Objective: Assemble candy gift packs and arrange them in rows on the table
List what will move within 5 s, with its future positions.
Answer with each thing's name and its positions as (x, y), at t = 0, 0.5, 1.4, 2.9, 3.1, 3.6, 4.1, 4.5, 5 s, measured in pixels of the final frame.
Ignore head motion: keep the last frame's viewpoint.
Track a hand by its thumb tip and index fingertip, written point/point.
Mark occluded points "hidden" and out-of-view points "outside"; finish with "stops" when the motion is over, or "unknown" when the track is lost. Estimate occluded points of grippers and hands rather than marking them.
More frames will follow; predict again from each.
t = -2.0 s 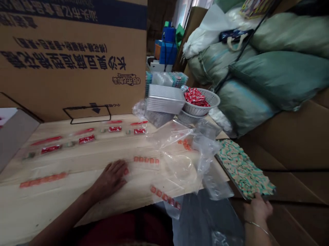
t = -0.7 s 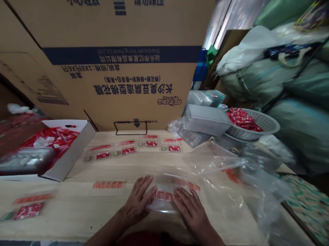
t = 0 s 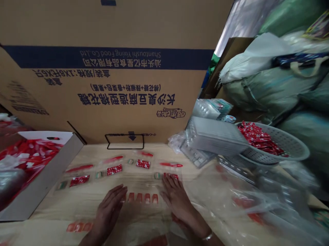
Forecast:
clear tray with red sachet and fork: (169, 172) (169, 172) (165, 177) (177, 174) stops
clear tray with red sachet and fork: (140, 161) (140, 161) (140, 161) (140, 161) (142, 175) (144, 174) (149, 165) stops
clear tray with red sachet and fork: (111, 168) (111, 168) (111, 168) (111, 168) (111, 168) (111, 171) (120, 179) (137, 206) (137, 206)
clear lid with orange candies: (143, 198) (158, 181) (164, 169) (178, 168) stops
clear lid with orange candies: (178, 219) (178, 219) (178, 219) (143, 178) (142, 168) (144, 167) (150, 160) stops
clear lid with orange candies: (154, 241) (154, 241) (154, 241) (154, 241) (154, 241) (154, 241) outside outside outside
left hand: (121, 199)/(128, 192) (151, 185)/(152, 183) (149, 176)/(154, 173) (133, 175)/(133, 162) (129, 165)/(130, 157) (120, 178)/(121, 173) (124, 192)/(126, 191) outside/(155, 238) outside
right hand: (162, 190)/(162, 176) (176, 173)/(173, 168) (172, 176)/(170, 168) (159, 182)/(159, 169) (152, 167)/(151, 160) (146, 176)/(144, 168) outside outside outside

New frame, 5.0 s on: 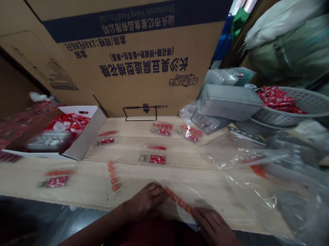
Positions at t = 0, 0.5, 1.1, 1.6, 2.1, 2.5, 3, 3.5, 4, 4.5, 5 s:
clear tray with red sachet and fork: (190, 134) (190, 134) (190, 134) (190, 134) (190, 134) (190, 134) (190, 134) (190, 134) (190, 134) (190, 134) (183, 130)
clear tray with red sachet and fork: (154, 156) (154, 156) (153, 156) (154, 153) (154, 153) (154, 153) (154, 153) (154, 153) (154, 153) (156, 152) (161, 152)
clear tray with red sachet and fork: (105, 139) (105, 139) (105, 139) (105, 139) (114, 161) (127, 172) (121, 173) (128, 175) (129, 179) (155, 150) (159, 149)
clear lid with orange candies: (192, 131) (192, 131) (192, 131) (192, 131) (192, 131) (192, 131) (192, 131) (192, 131) (192, 131) (192, 131) (184, 127)
clear lid with orange candies: (179, 202) (155, 167) (152, 149) (154, 148) (154, 148) (154, 148) (154, 148) (154, 148) (154, 148) hidden hidden
clear lid with orange candies: (114, 176) (114, 176) (114, 176) (117, 183) (152, 186) (168, 186) (146, 196) (126, 169) (126, 172) (153, 146) (158, 145)
left hand: (163, 214)/(168, 201) (141, 169)/(142, 169) (137, 152)/(138, 146) (108, 165)/(109, 163) (122, 169)/(124, 167) (143, 185)/(148, 177) (137, 184)/(140, 178) (117, 170)/(116, 161) (120, 171)/(120, 161) (146, 151)/(146, 141) (147, 148)/(147, 137)
right hand: (201, 226)/(191, 211) (175, 172)/(170, 166) (165, 152)/(165, 147) (129, 196)/(128, 194) (170, 198)/(167, 201) (184, 204)/(184, 212) (170, 218)/(163, 217) (141, 173)/(142, 165) (134, 191)/(132, 167) (161, 163)/(154, 144) (181, 138)/(183, 129)

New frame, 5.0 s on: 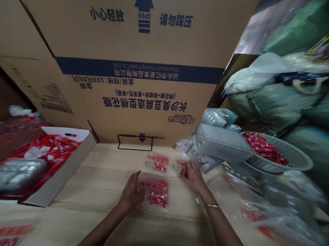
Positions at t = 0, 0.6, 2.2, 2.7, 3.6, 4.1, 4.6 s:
clear tray with red sachet and fork: (182, 169) (157, 158) (175, 167) (154, 188) (130, 224) (127, 227) (124, 230)
clear tray with red sachet and fork: (157, 164) (157, 164) (173, 172) (155, 193) hidden hidden hidden
clear tray with red sachet and fork: (157, 197) (157, 198) (161, 193) (158, 206) hidden hidden hidden
clear tray with red sachet and fork: (155, 192) (156, 192) (161, 188) (157, 201) hidden hidden hidden
clear lid with orange candies: (183, 165) (158, 154) (176, 163) (154, 182) (132, 216) (130, 218) (129, 221)
clear lid with orange candies: (154, 186) (155, 185) (162, 183) hidden hidden hidden hidden
assembled clear candy pack: (11, 236) (11, 236) (11, 236) (11, 236) (11, 236) outside (108, 226)
left hand: (141, 190)/(141, 173) (144, 187)/(145, 174) (173, 168)/(175, 168) (146, 193)/(142, 183) (122, 232)/(120, 221) outside outside/(113, 244)
right hand: (179, 177)/(180, 166) (159, 170)/(159, 152) (177, 188)/(174, 155) (153, 195)/(150, 175) unknown

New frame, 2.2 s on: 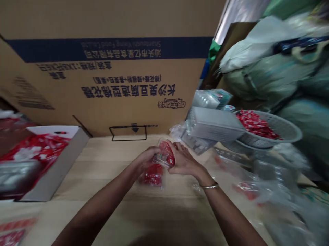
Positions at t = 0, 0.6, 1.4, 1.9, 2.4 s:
clear tray with red sachet and fork: (166, 153) (147, 175) (123, 210) (121, 213) (119, 216)
clear tray with red sachet and fork: (164, 158) (149, 179) hidden hidden hidden
clear tray with red sachet and fork: (153, 178) (151, 190) hidden hidden hidden
clear tray with red sachet and fork: (153, 174) (150, 185) hidden hidden hidden
clear lid with orange candies: (167, 149) (146, 170) (123, 205) (122, 207) (120, 209)
assembled clear candy pack: (12, 232) (12, 232) (12, 232) (14, 241) (108, 212)
left hand: (163, 154)/(165, 154) (140, 180)/(137, 171) (118, 216)/(117, 207) outside outside/(112, 226)
right hand: (169, 172)/(165, 142) (146, 181)/(144, 163) unknown

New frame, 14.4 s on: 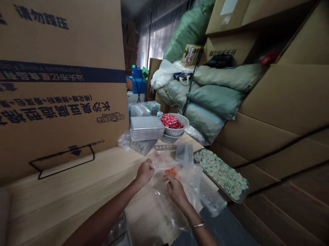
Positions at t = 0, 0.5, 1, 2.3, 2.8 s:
handful of orange candies: hidden hidden (158, 177) (168, 185) (152, 201)
left hand: (152, 170)/(155, 163) (154, 176)/(157, 173) (154, 170)/(156, 167) (169, 189)/(169, 185) (156, 191)/(158, 197)

